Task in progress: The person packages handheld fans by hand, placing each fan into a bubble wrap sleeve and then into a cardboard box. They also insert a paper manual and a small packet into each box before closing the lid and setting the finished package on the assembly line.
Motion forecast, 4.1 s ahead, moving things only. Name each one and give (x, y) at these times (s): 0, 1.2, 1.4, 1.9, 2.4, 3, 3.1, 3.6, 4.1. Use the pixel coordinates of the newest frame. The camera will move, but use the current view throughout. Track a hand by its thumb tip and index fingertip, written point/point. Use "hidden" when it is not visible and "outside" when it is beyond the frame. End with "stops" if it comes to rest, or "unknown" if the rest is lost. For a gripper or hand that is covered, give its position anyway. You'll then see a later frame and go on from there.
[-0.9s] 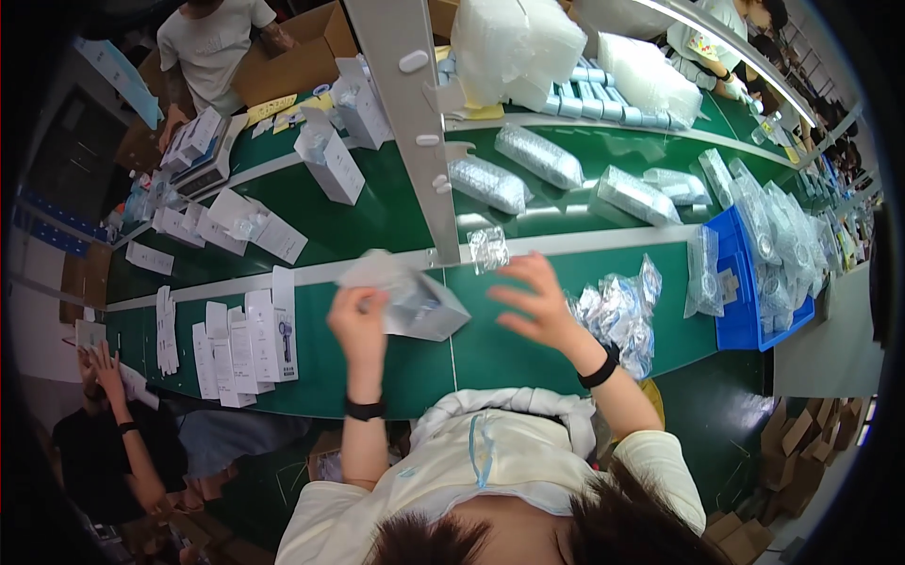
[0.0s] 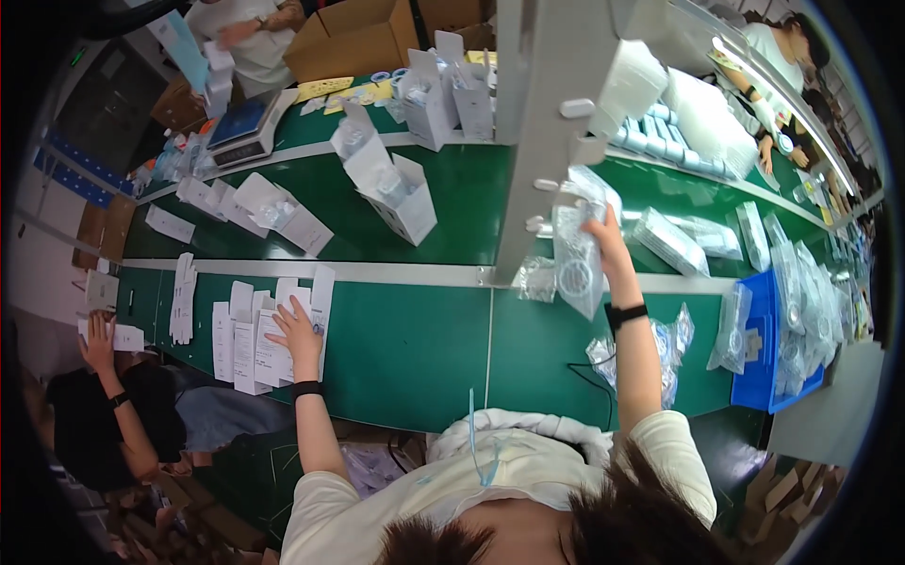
white cardboard box: (318, 318) (528, 310) (516, 337) (534, 353) (536, 330) (510, 336) (508, 337) (507, 335) (523, 334)
bubble-wrapped handheld fan: (577, 260) (659, 306) (638, 296) (644, 307) (632, 325) (520, 349) (518, 348) hidden hidden
small silvery packet: hidden hidden hidden hidden hidden hidden (620, 358) (529, 348) (521, 344)
left hand: (321, 333)/(293, 299) (540, 361)/(515, 304) (522, 358)/(504, 304) (540, 372)/(511, 316) (556, 356)/(524, 339) (522, 373)/(484, 354) (518, 374)/(483, 351) (506, 365)/(500, 336) (515, 380)/(512, 344)
right hand: (583, 230)/(590, 201) (669, 300)/(686, 281) (650, 289)/(669, 270) (643, 300)/(664, 288) (598, 327)/(631, 301) (611, 347)/(616, 327) (615, 354)/(617, 337) (546, 359)/(549, 353) (524, 396)/(534, 372)

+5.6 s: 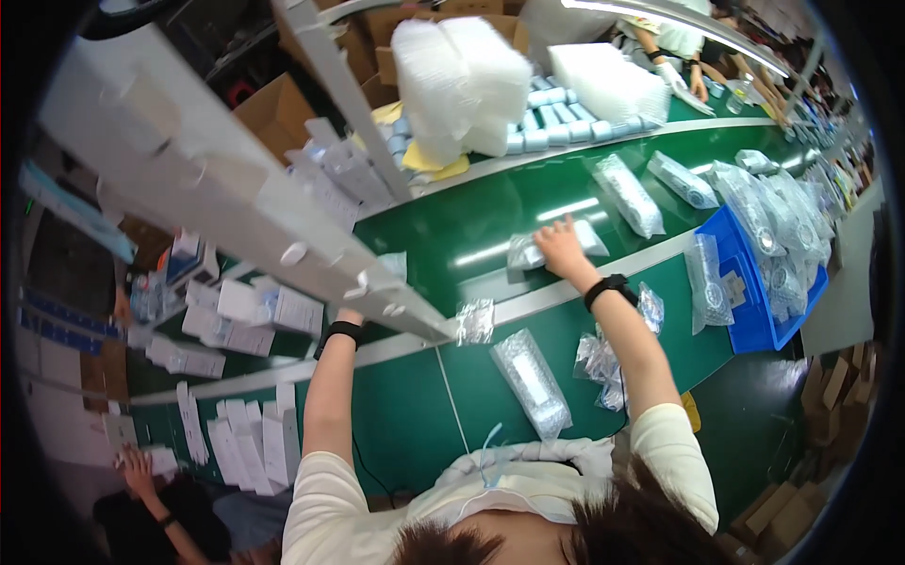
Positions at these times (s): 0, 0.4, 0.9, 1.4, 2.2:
white cardboard box: (281, 435) (281, 435) (289, 437) (362, 445) (372, 437)
bubble-wrapped handheld fan: (387, 271) (429, 382) (437, 384) hidden hidden
bubble-wrapped handheld fan: (554, 244) (580, 326) (517, 398) (415, 430) (393, 422)
left hand: (388, 297)/(378, 265) (422, 366)/(393, 357) (304, 425)/(269, 399) (416, 444)/(351, 406) (429, 424)/(375, 416)
right hand: (552, 257)/(539, 233) (574, 319)/(579, 288) (528, 386)/(526, 355) (431, 402)/(414, 384) (402, 384)/(436, 355)

